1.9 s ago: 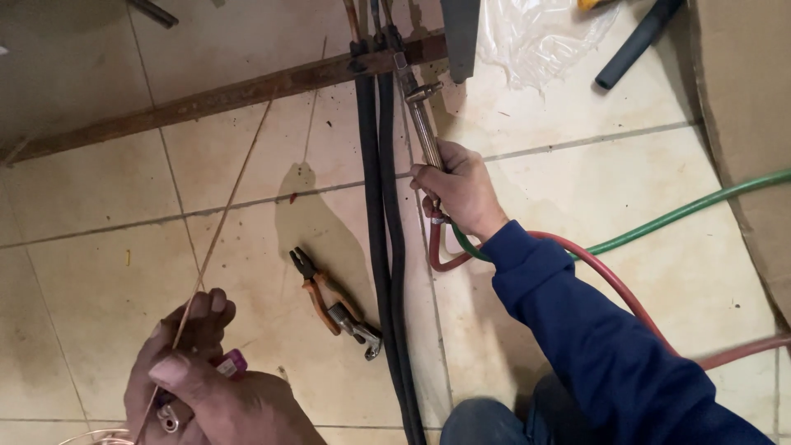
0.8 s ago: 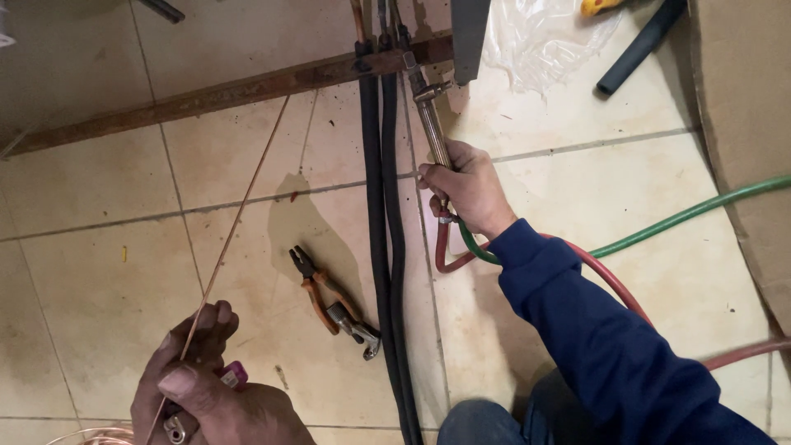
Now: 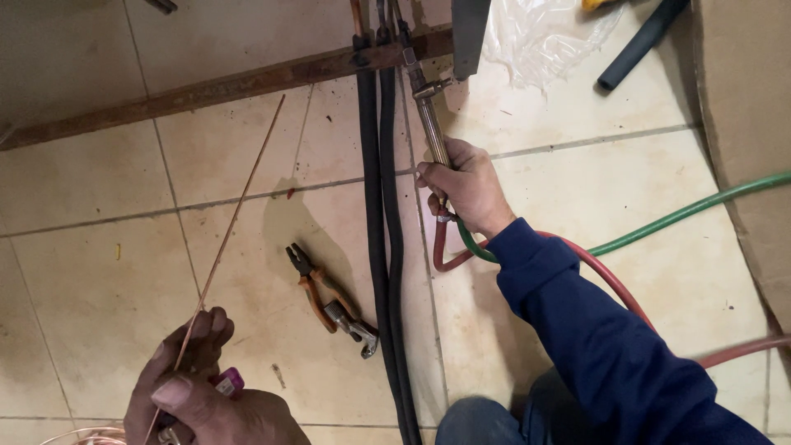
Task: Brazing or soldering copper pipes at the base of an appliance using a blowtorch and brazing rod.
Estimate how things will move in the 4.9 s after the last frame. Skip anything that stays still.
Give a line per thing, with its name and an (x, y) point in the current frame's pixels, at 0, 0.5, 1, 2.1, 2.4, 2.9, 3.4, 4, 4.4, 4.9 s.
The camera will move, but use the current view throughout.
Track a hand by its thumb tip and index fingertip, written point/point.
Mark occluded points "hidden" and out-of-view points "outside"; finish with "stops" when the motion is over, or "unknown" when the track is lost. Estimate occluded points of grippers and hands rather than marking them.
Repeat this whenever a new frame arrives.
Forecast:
brass gas blowtorch: (423, 98) (427, 97) (417, 139) (376, 108) (382, 98) (399, 84) (377, 71) (370, 70) (369, 75) (362, 74)
thin copper brazing rod: (213, 269) (217, 269) (228, 288) (208, 301) (224, 220) (250, 134) (245, 113) (256, 106) stops
purple lighter: (215, 394) (220, 392) (232, 402) (225, 361) (243, 272) (269, 187) (264, 174) (276, 168) stops
left hand: (170, 397)/(168, 356) (172, 389)/(180, 351) (210, 376)/(220, 351) (185, 344)/(192, 328) (204, 256)/(214, 238) (235, 169)/(244, 151) (233, 156)/(243, 135) (247, 151)/(258, 129) stops
right hand: (424, 170)/(424, 167) (427, 164)/(433, 166) (431, 205)/(433, 207) (376, 157)/(385, 158) (381, 149)/(400, 147) (391, 137)/(412, 139) (374, 129)/(394, 129) (375, 130)/(392, 143) (374, 134)/(388, 147) (369, 132)/(383, 153)

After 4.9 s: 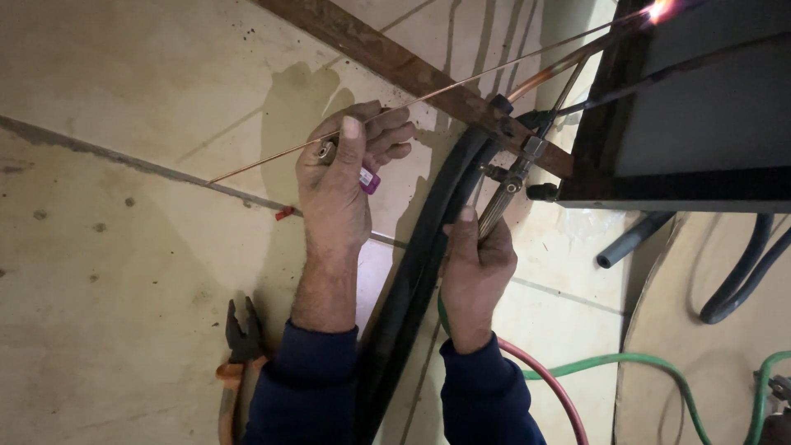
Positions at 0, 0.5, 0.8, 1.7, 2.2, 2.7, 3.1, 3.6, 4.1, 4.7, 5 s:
thin copper brazing rod: (426, 96) (422, 97) (420, 99) (414, 98) (412, 98) (413, 95) (411, 91) (410, 91) (411, 94) (402, 95) (381, 90)
purple lighter: (358, 173) (356, 174) (354, 175) (353, 176) (355, 174) (356, 173) (355, 169) (356, 168) (357, 171) (351, 170) (338, 166)
left hand: (347, 123)/(370, 108) (344, 123)/(367, 109) (342, 123)/(365, 108) (341, 123)/(366, 107) (343, 123)/(367, 104) (343, 120)/(368, 101) (343, 115)/(368, 97) (347, 119)/(374, 98) (350, 121)/(375, 101) (341, 122)/(367, 99) (322, 117)/(352, 93)
right hand: (475, 212)/(459, 233) (474, 211)/(463, 227) (473, 209)/(457, 230) (473, 207)/(463, 221) (473, 207)/(463, 223) (474, 205)/(464, 221) (473, 204)/(470, 209) (470, 201)/(461, 216) stops

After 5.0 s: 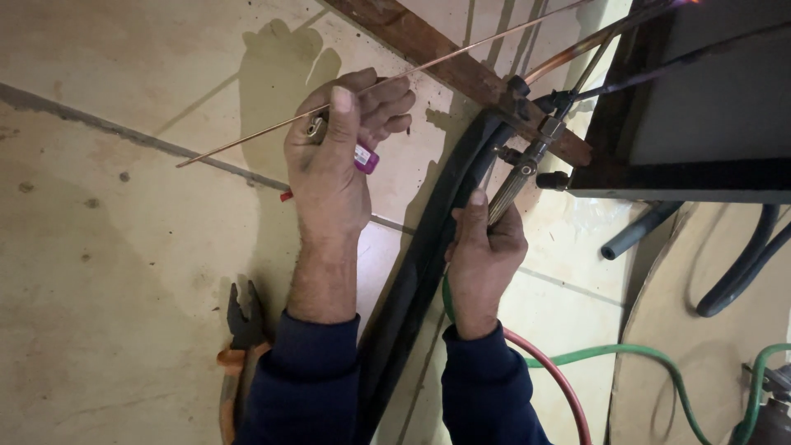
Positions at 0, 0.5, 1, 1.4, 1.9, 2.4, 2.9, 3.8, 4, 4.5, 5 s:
brass gas blowtorch: (536, 151) (539, 147) (537, 143) (536, 142) (535, 141) (532, 143) (529, 152) (530, 148) (531, 148) (531, 145) (522, 231)
thin copper brazing rod: (402, 74) (398, 72) (391, 73) (388, 73) (384, 71) (382, 70) (383, 74) (371, 73) (369, 74) (364, 74) (390, 70)
purple lighter: (353, 151) (352, 149) (348, 150) (348, 150) (346, 150) (343, 149) (343, 150) (337, 150) (337, 150) (334, 151) (325, 156)
left hand: (341, 98)/(370, 76) (337, 98)/(363, 75) (333, 99)/(359, 75) (331, 99)/(361, 76) (329, 98)/(359, 76) (328, 99)/(357, 75) (328, 98)/(356, 77) (319, 97)/(350, 74) (318, 97)/(348, 73) (317, 99)/(346, 74) (302, 107)/(328, 85)
right hand: (479, 195)/(469, 211) (480, 191)/(468, 209) (480, 187)/(467, 202) (479, 186)/(466, 201) (477, 186)/(465, 202) (475, 186)/(461, 206) (473, 195)/(461, 211) (474, 194)/(462, 209) (474, 193)/(464, 209) (474, 193)/(462, 210) (491, 312)/(480, 333)

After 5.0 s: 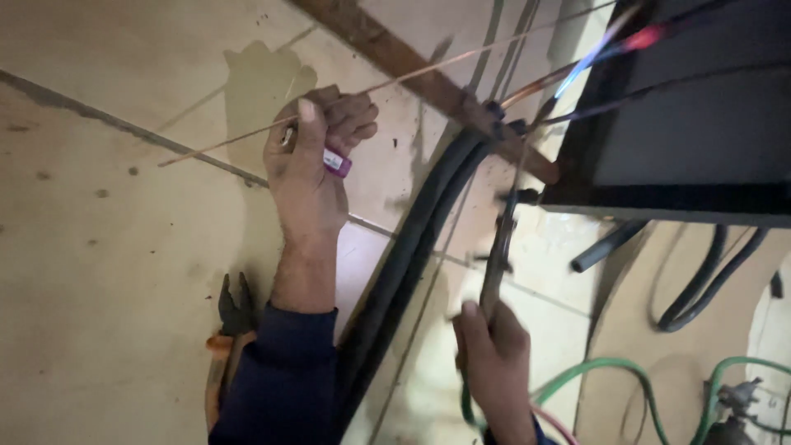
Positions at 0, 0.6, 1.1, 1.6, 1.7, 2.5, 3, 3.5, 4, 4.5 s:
brass gas blowtorch: (503, 235) outside outside outside outside outside outside outside outside (508, 381)
thin copper brazing rod: (383, 84) outside outside stops
purple lighter: (325, 156) outside outside hidden hidden hidden hidden hidden hidden outside
left hand: (308, 112)/(331, 95) outside outside outside outside outside outside outside outside outside
right hand: (472, 309)/(462, 329) outside outside outside outside outside outside outside outside outside

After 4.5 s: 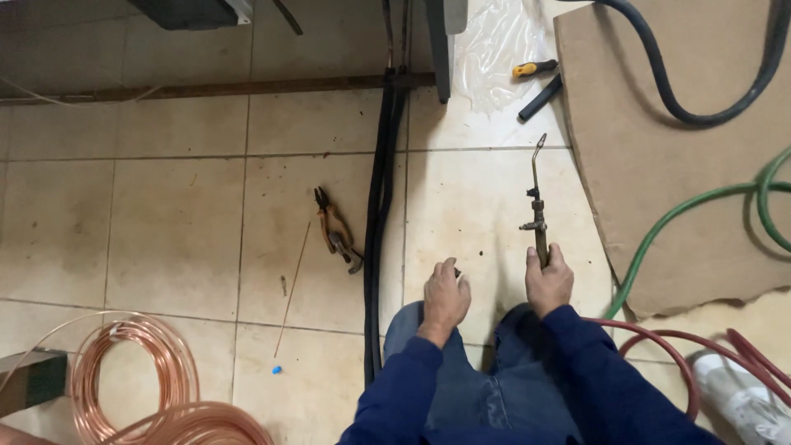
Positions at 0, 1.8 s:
brass gas blowtorch: (539, 215) (468, 282)
purple lighter: (456, 272) (434, 310)
right hand: (530, 251)/(542, 254) outside/(718, 406)

